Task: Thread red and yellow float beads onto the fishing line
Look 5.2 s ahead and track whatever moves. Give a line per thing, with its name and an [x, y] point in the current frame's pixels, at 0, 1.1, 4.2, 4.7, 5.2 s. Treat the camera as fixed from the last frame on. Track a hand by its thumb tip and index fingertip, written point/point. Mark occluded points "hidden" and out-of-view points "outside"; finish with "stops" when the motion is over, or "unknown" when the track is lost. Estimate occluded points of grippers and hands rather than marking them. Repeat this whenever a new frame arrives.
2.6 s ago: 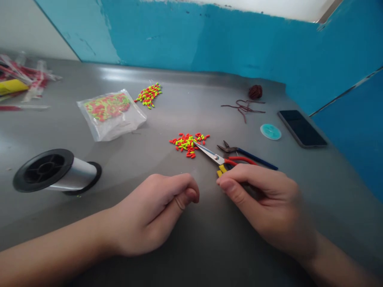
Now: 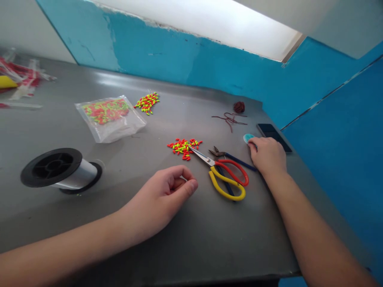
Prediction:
clear fishing line: [185, 179] [185, 163] [185, 171] stops
left hand: [203, 178]/[192, 192] [192, 159]/[190, 169] [189, 176]/[182, 177] stops

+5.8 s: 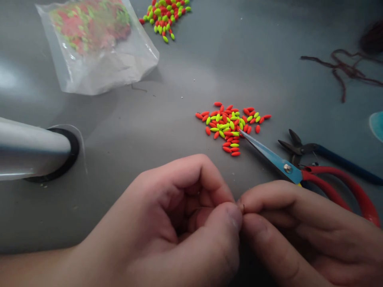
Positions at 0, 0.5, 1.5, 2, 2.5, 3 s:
right hand: [233, 213]/[236, 226] [234, 212]/[234, 223] [237, 214]/[230, 213] unknown

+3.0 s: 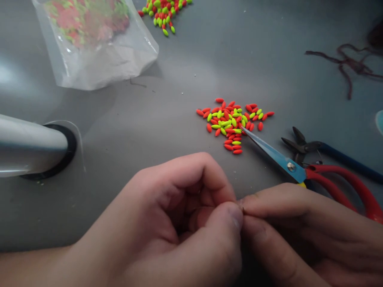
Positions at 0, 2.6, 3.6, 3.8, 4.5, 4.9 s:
clear fishing line: [239, 203] [248, 201] [249, 226] [246, 225] [248, 216] [258, 207]
left hand: [245, 215]/[233, 233] [254, 215]/[242, 221] [268, 279]/[252, 249] [259, 265]/[248, 249] [248, 244]/[238, 239] [235, 218]/[227, 226]

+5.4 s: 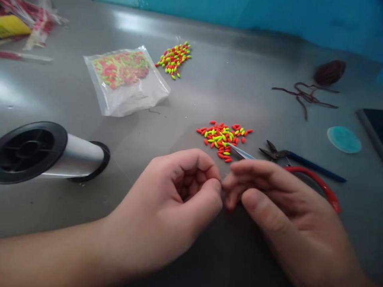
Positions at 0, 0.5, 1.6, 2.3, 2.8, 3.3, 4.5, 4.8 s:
clear fishing line: [223, 186] [233, 195] [234, 201] [233, 195] [233, 184] [232, 185] [229, 191] [230, 191]
left hand: [224, 192]/[222, 200] [230, 199]/[224, 208] [230, 208]/[228, 214] [232, 196]/[230, 211] [234, 184]/[232, 198] [233, 185]/[233, 198] [234, 197]/[233, 197] [238, 209]/[235, 189]
right hand: [235, 186]/[236, 171] [256, 181]/[251, 217] [264, 177]/[277, 214] [286, 170]/[263, 185] [228, 191]/[236, 194] [227, 191]/[231, 202] [233, 193]/[234, 204] [235, 193]/[236, 201]

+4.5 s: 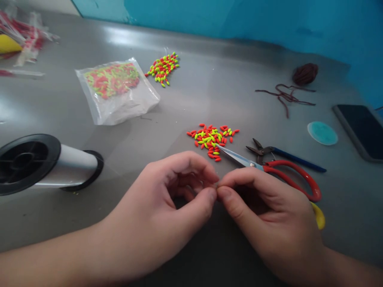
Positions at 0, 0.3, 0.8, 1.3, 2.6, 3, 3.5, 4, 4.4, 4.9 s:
left hand: [220, 192]/[218, 192] [224, 202]/[219, 184] [221, 198]/[219, 186] [221, 199]/[217, 182] [213, 190]/[220, 193] [209, 191]/[217, 200] [210, 188]/[218, 195] [209, 189]/[222, 199] [205, 189]/[212, 202] [202, 191]/[207, 204]
right hand: [220, 189]/[219, 198] [221, 188]/[220, 195] [223, 189]/[222, 198] [206, 186]/[210, 182] [224, 187]/[221, 196] [224, 188]/[221, 197] [222, 187]/[218, 196] [223, 193]/[213, 196] [223, 192]/[214, 201] [223, 193]/[219, 206]

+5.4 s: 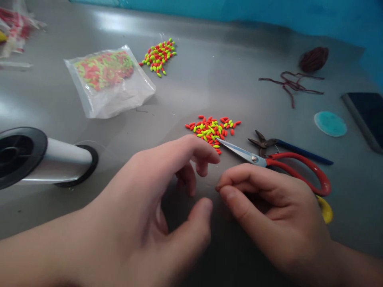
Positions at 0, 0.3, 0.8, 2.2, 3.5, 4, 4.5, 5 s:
clear fishing line: [211, 187] [216, 189] [222, 191] [217, 192] [228, 192] [233, 193] [223, 192] [220, 188]
left hand: [200, 197]/[219, 176] [210, 194]/[230, 188] [200, 190]/[220, 197] [204, 194]/[205, 207] [202, 203]/[212, 214] [199, 205]/[211, 214] [191, 204]/[204, 211] [202, 197]/[215, 197]
right hand: [222, 189]/[220, 201] [218, 187]/[214, 201] [219, 188]/[220, 199] [219, 193]/[221, 212] [213, 196]/[225, 207] [212, 197]/[229, 208] [216, 191]/[226, 208] [225, 185]/[225, 207]

